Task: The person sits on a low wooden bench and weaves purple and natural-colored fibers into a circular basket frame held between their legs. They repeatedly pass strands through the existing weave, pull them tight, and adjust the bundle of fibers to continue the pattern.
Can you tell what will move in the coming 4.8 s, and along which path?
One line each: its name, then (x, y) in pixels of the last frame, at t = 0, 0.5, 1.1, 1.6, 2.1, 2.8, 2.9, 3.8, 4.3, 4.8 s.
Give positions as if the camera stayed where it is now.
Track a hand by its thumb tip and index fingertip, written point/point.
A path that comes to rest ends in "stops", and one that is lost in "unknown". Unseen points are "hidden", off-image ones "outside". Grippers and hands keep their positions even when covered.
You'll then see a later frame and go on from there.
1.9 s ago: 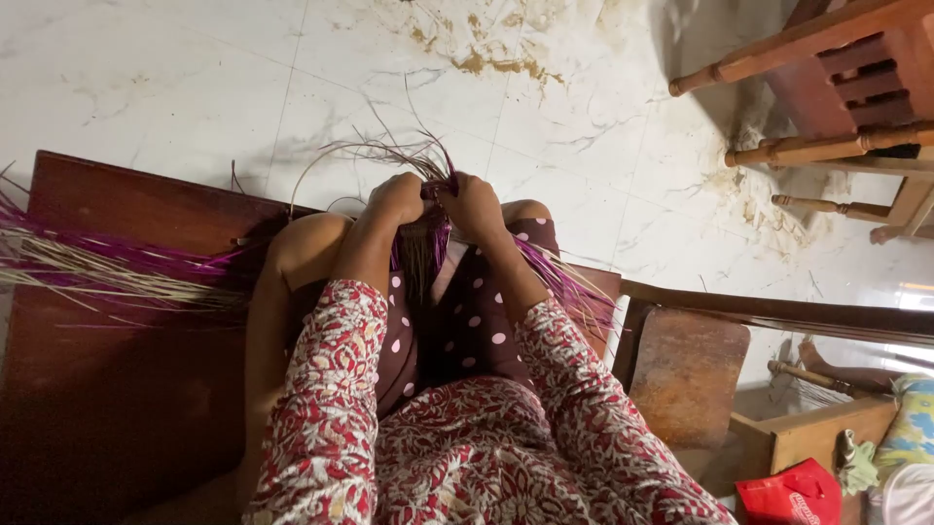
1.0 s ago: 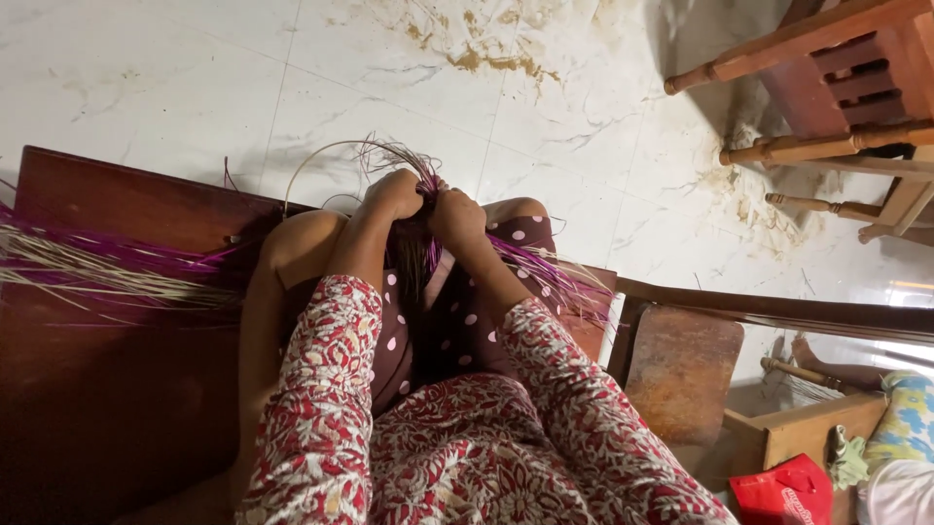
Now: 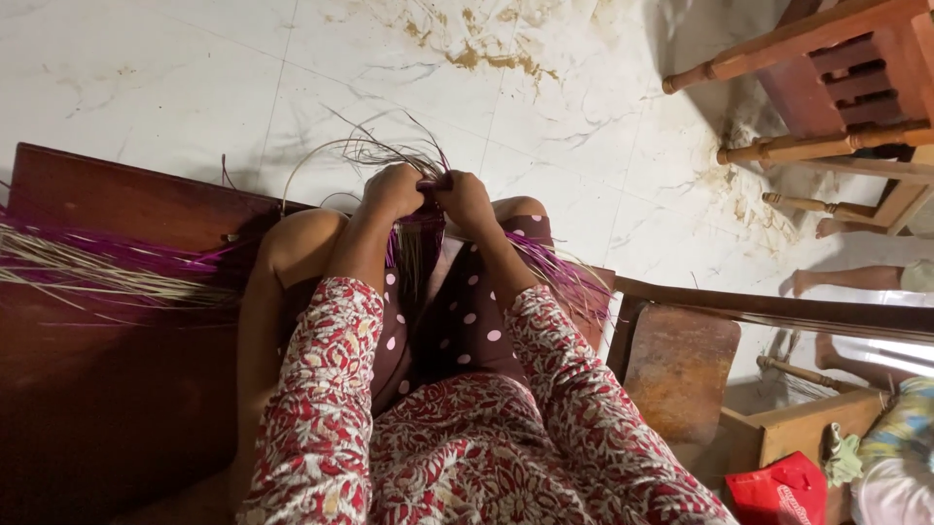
left hand: (416, 195)/(419, 193) (419, 192)/(421, 193) (416, 193)/(413, 192) (417, 193)/(424, 192) (436, 177)/(435, 174) (406, 148)/(405, 150) (404, 145)/(401, 146) (338, 73)/(338, 72) (427, 95)/(409, 60) (432, 191)/(438, 188)
right hand: (434, 194)/(439, 191) (430, 206)/(437, 209) (429, 191)/(435, 186) (442, 190)/(447, 180) (424, 184)/(421, 189) (400, 211)/(415, 168) (397, 193)/(406, 162) (511, 338)/(532, 325) (472, 205)/(480, 226) (457, 181)/(458, 174)

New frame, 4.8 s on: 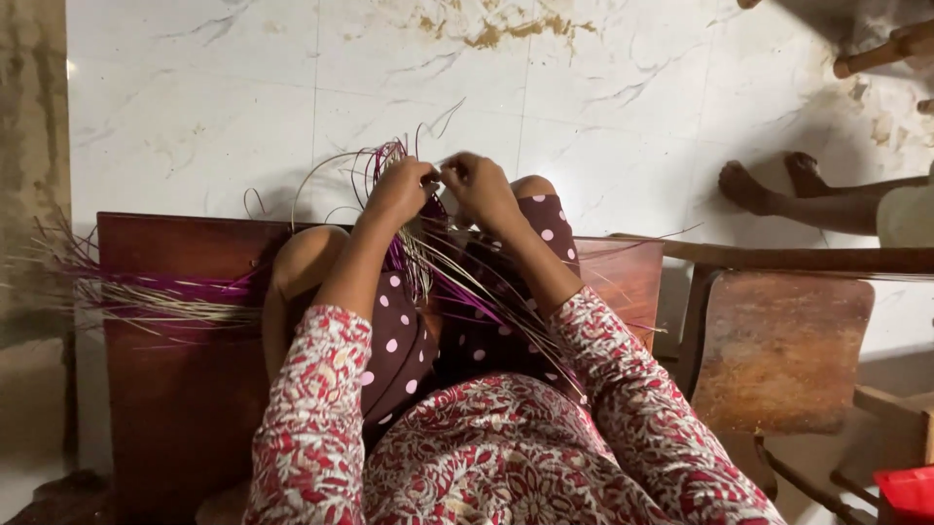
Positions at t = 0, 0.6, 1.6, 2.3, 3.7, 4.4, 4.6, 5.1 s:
left hand: (428, 189)/(434, 185) (446, 136)/(452, 139) (391, 154)/(396, 148) (456, 257)/(451, 269) (385, 172)/(389, 189) (382, 187)/(367, 141) (382, 172)/(386, 173) (367, 174)/(362, 172)
right hand: (431, 178)/(436, 170) (431, 184)/(434, 182) (428, 165)/(431, 175) (446, 171)/(443, 170) (384, 148)/(396, 173) (384, 158)/(395, 176) (388, 167)/(386, 176) (416, 235)/(447, 253)

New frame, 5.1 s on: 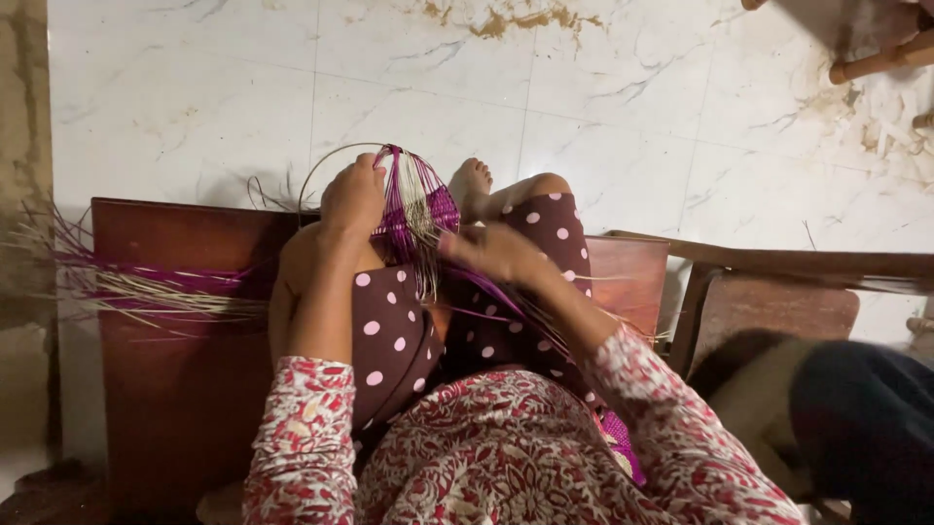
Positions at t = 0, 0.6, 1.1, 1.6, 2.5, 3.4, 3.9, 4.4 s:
circular basket frame with purple and natural weave: (409, 214) (420, 228) (417, 216) (421, 93) (414, 226) (407, 215) stops
bundle of loose purple and natural fibers: (163, 289) (163, 289) (163, 289) (186, 262) (202, 373) stops
left hand: (380, 170)/(373, 167) (449, 213)/(419, 166) (416, 146)/(406, 155) (331, 81)/(345, 87) (205, 260)/(172, 293) (438, 242)/(430, 232) (443, 267)/(441, 232) (435, 231)/(426, 225)
right hand: (433, 236)/(459, 252) (421, 180)/(429, 221) (439, 228)/(447, 226) (507, 89)/(485, 98) (451, 225)/(455, 213) (451, 204)/(458, 192) stops

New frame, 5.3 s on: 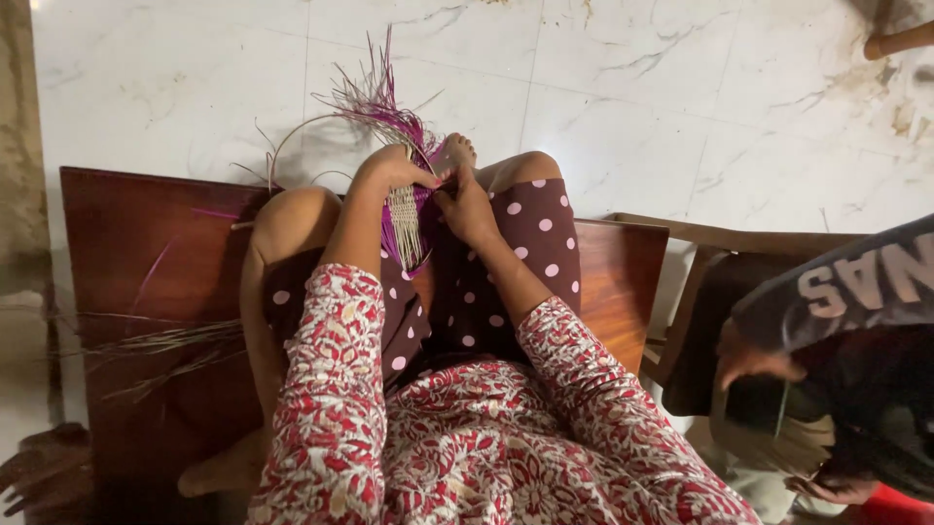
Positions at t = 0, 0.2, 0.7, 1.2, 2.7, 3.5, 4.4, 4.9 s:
circular basket frame with purple and natural weave: (400, 207) (402, 207) (399, 197) (402, 201) (402, 205) (377, 210) (397, 201) (399, 204)
left hand: (439, 188)/(405, 159) (441, 181)/(406, 156) (416, 125)/(372, 148) (437, 181)/(392, 155) (436, 181)/(416, 167) (436, 171)/(441, 174) (396, 198)/(388, 183) (380, 192)/(372, 181)
right hand: (434, 190)/(442, 175) (429, 191)/(433, 175) (440, 192)/(445, 180) (440, 193)/(444, 182) (437, 193)/(444, 177) (437, 108)/(444, 123) (431, 199)/(429, 193) (432, 194)/(426, 187)

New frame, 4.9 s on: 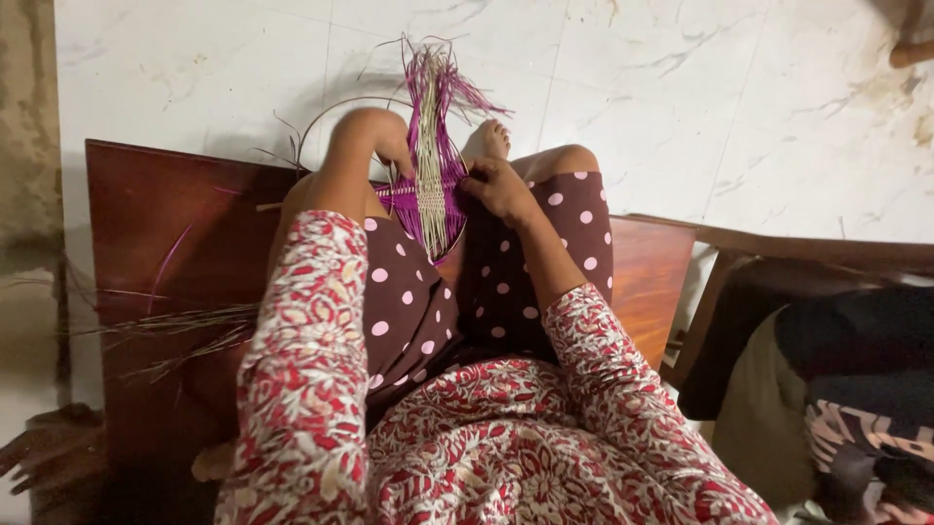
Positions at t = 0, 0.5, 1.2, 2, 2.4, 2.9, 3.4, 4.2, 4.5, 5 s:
circular basket frame with purple and natural weave: (423, 190) (423, 187) (420, 188) (419, 186) (419, 187) (416, 184) (410, 186) (402, 187) stops
left hand: (405, 176)/(396, 166) (385, 106)/(356, 94) (445, 242)/(450, 208) (447, 245)/(449, 216) (442, 239)/(444, 210) (449, 246)/(451, 220) (458, 267)/(450, 237) (465, 271)/(457, 220) (466, 264)/(458, 221) (463, 258)/(454, 215)
right hand: (458, 181)/(452, 173) (460, 181)/(453, 177) (465, 182)/(459, 165) (461, 162)/(471, 160) (452, 188)/(464, 179) (448, 174)/(456, 173) (428, 177)/(441, 169) (424, 180)/(422, 171) (425, 182)/(431, 176) (424, 180)/(426, 183)

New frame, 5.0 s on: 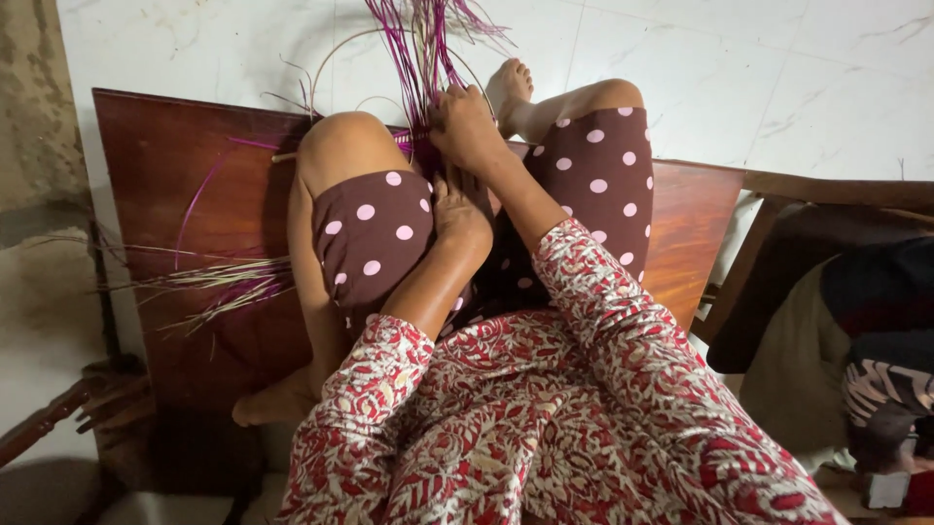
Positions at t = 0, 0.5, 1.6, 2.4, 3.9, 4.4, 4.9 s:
circular basket frame with purple and natural weave: (416, 139) (418, 139) (413, 142) (416, 139) (444, 146) (449, 137) (445, 135)
left hand: (483, 212)/(472, 166) (486, 215)/(475, 162) (490, 225)/(479, 167) (456, 180)/(459, 196) outside (548, 230)/(545, 219) (457, 133)/(463, 146)
right hand: (440, 127)/(443, 131) (435, 125)/(437, 127) (429, 133)/(438, 124) (445, 88)/(445, 94) (551, 242)/(546, 241) (557, 265)/(560, 257) (492, 139)/(491, 139)

